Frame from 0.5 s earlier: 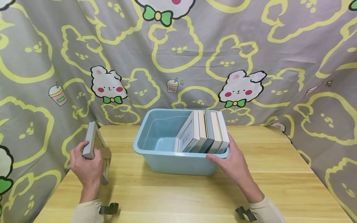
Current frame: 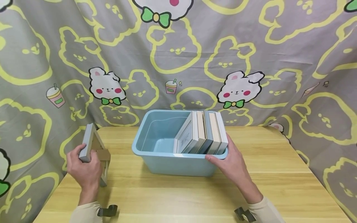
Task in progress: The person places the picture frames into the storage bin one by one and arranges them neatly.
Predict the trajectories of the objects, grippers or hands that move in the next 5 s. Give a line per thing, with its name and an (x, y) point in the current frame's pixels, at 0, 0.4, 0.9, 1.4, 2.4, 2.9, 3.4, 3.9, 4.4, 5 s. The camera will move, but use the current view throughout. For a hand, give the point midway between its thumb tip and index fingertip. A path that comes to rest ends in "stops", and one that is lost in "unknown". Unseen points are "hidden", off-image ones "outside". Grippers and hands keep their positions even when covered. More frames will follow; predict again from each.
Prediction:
gray picture frame: (96, 154) (95, 153) (95, 146) (106, 135) (121, 105) (146, 105) (166, 111) (174, 114) (180, 118) (182, 123)
left hand: (84, 149) (80, 148) (79, 141) (89, 128) (107, 95) (135, 92) (157, 98) (169, 105) (177, 111) (182, 116)

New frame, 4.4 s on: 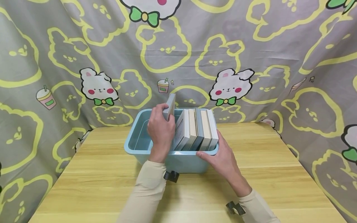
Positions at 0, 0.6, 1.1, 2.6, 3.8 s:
gray picture frame: (170, 116) (173, 121) (171, 123) (176, 126) (179, 127)
left hand: (168, 109) (173, 115) (170, 121) (178, 129) (181, 133)

